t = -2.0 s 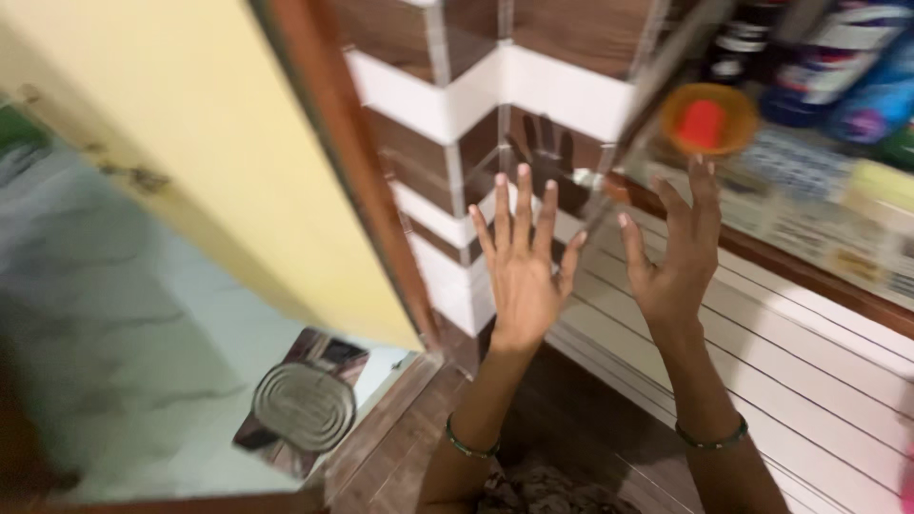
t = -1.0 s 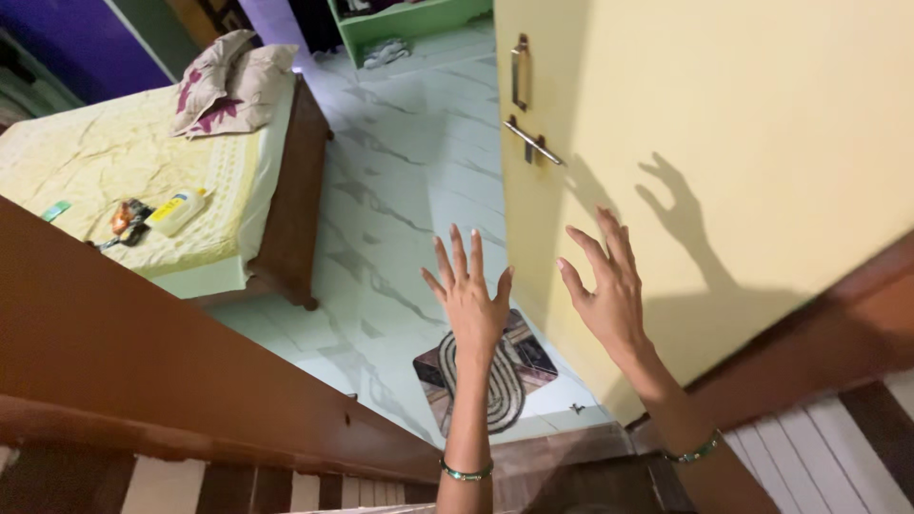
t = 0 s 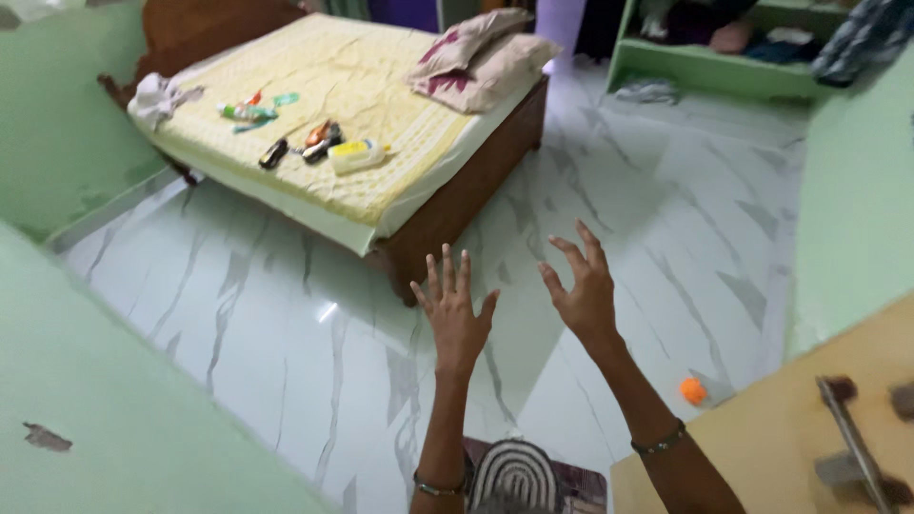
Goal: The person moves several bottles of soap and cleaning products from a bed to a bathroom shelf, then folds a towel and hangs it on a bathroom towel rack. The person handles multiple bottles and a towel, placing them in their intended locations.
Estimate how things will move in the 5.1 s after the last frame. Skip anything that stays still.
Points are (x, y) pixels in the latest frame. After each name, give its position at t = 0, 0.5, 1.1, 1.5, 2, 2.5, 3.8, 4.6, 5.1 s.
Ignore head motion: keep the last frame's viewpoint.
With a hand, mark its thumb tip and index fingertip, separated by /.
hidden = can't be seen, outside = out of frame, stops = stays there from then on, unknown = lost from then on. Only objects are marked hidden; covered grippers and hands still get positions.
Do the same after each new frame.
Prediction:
left hand: (497, 292)/(463, 253) (465, 238)/(435, 202) (375, 213)/(336, 191) (325, 206)/(286, 192) (216, 174)/(180, 165) (171, 122)/(145, 106) (82, 55)/(67, 40) (101, 50)/(95, 40) (115, 35)/(113, 31)
right hand: (541, 266)/(552, 240) (498, 218)/(505, 195) (399, 182)/(401, 161) (340, 177)/(338, 158) (245, 151)/(240, 126) (208, 108)/(208, 89) (132, 63)/(143, 48) (146, 73)/(161, 72) (146, 45)/(164, 51)

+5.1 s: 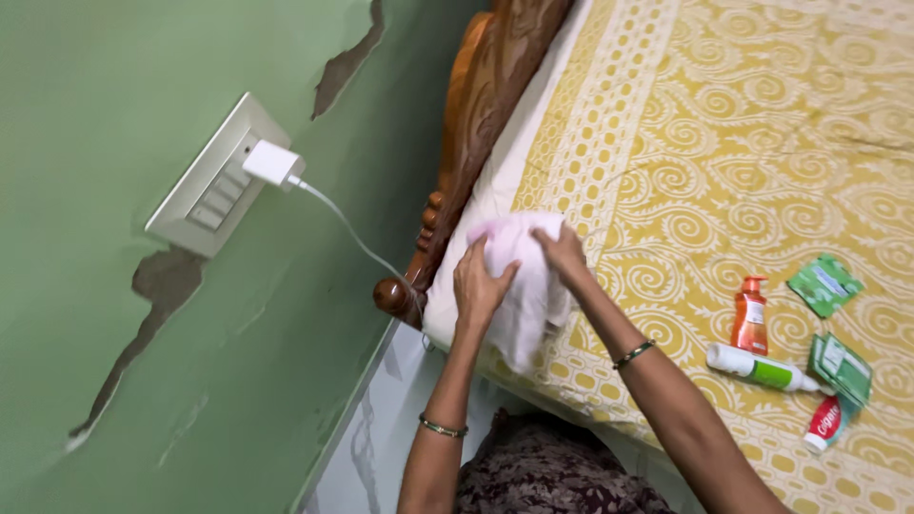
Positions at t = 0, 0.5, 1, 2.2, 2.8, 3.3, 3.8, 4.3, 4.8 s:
white and pink towel: (526, 278) (598, 218) (666, 141) (634, 196) (630, 198) (662, 175) outside (664, 159) (630, 186)
left hand: (520, 264)/(485, 234) (609, 154)/(603, 131) (640, 110)/(644, 127) (625, 271)/(621, 260) (593, 223)/(590, 232) (553, 52)/(559, 59) outside (504, 166)/(506, 174) (500, 187)/(507, 198)
right hand: (532, 229)/(555, 223) (659, 183)/(684, 148) (679, 239)/(688, 223) (678, 293)/(682, 286) (661, 296)/(662, 300) (913, 154)/(874, 157) unknown

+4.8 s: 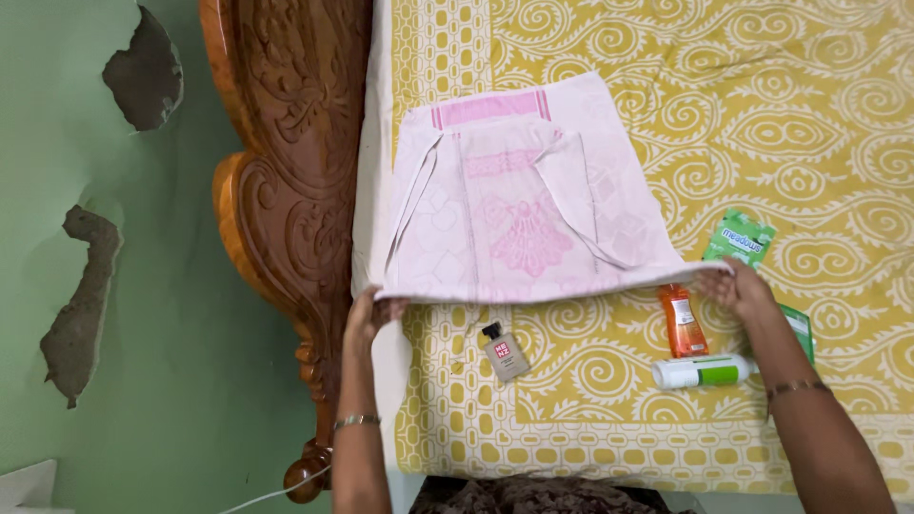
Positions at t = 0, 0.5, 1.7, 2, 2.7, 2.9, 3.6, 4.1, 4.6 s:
white and pink towel: (517, 203) (518, 179) (534, 171) (525, 241) (520, 220) (517, 215) (527, 244) (521, 236) (540, 217)
left hand: (376, 286)/(391, 289) (398, 235)/(394, 241) (368, 237)/(382, 235) (382, 300)/(399, 299) (400, 263)/(405, 270) (399, 257)/(399, 262) (389, 264)/(390, 265) (442, 278)/(417, 285) (486, 240)/(448, 220)
right hand: (723, 248)/(702, 257) (644, 201)/(647, 199) (674, 190)/(683, 176) (647, 270)/(645, 270) (626, 222)/(619, 237) (634, 201)/(625, 206) (654, 200)/(646, 200) (587, 224)/(580, 240) (603, 208)/(602, 184)

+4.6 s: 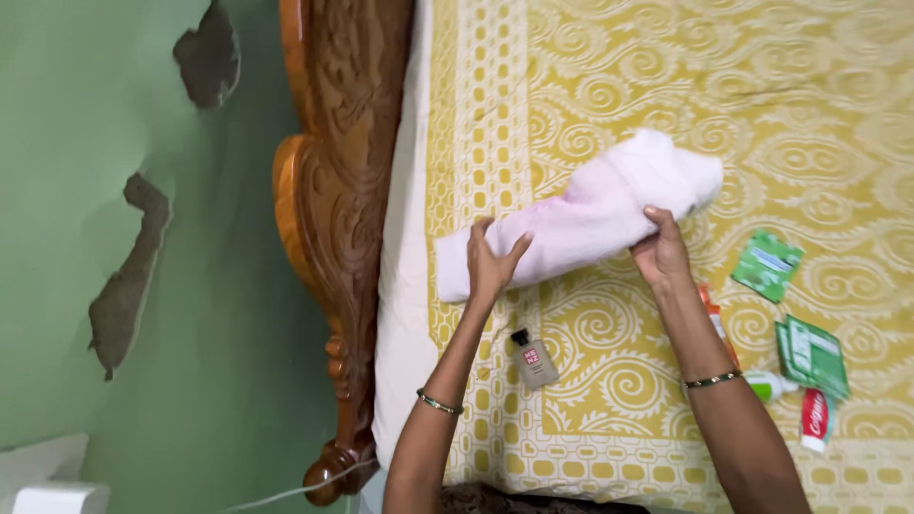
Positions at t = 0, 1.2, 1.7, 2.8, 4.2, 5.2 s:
white and pink towel: (583, 221) outside outside outside hidden hidden
left hand: (528, 241)/(488, 221) outside outside unknown

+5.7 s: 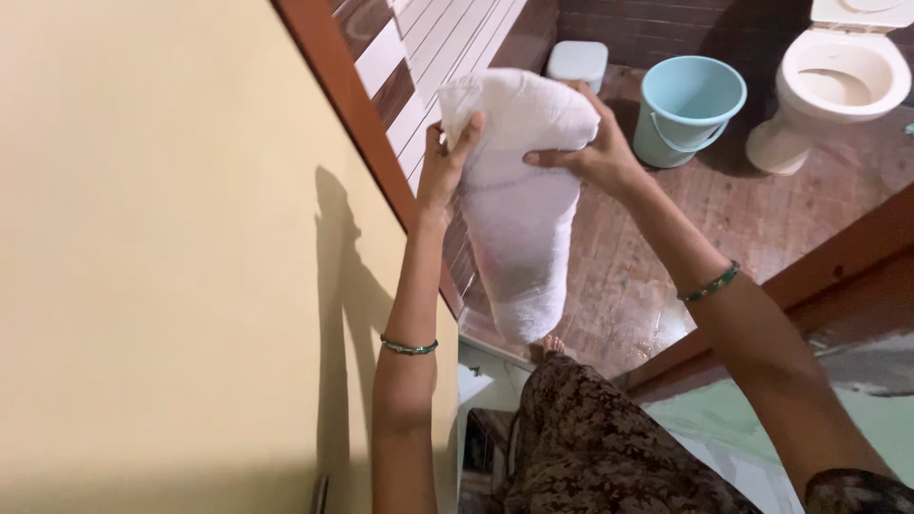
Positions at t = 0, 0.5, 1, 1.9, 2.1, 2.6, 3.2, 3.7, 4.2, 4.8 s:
white and pink towel: (517, 207) (599, 21) outside outside outside outside hidden hidden hidden hidden
left hand: (484, 125)/(460, 119) (587, 10)/(585, 12) outside outside outside outside unknown
right hand: (530, 164)/(542, 92) outside outside outside outside unknown

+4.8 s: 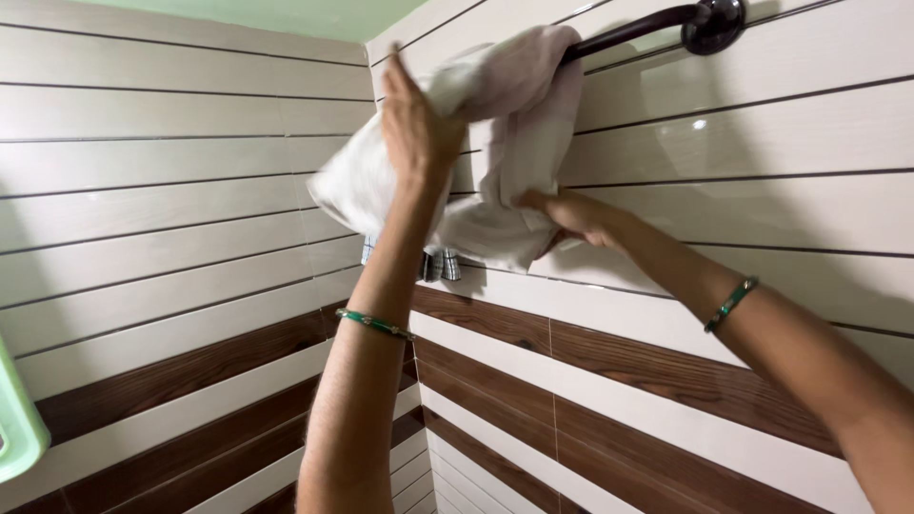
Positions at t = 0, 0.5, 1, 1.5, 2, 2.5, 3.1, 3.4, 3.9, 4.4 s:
white and pink towel: (486, 143) (522, 163) (507, 160) (523, 172) (525, 137) (541, 137) (522, 164) (536, 152) (572, 164) (558, 167)
left hand: (456, 117)/(387, 49) (576, 273)/(508, 187) (522, 238)/(523, 166) (463, 109)/(464, 137) (442, 52)/(456, 74) (446, 54)/(457, 76) (457, 77)/(457, 107) (460, 77)/(461, 99) (491, 93)/(483, 110) (510, 154)/(498, 159)
right hand: (520, 199)/(526, 199) (566, 216)/(576, 178) (560, 213)/(574, 197) (560, 53)/(544, 75) outside/(524, 16) outside/(544, 12) (525, 64)/(532, 77) unknown

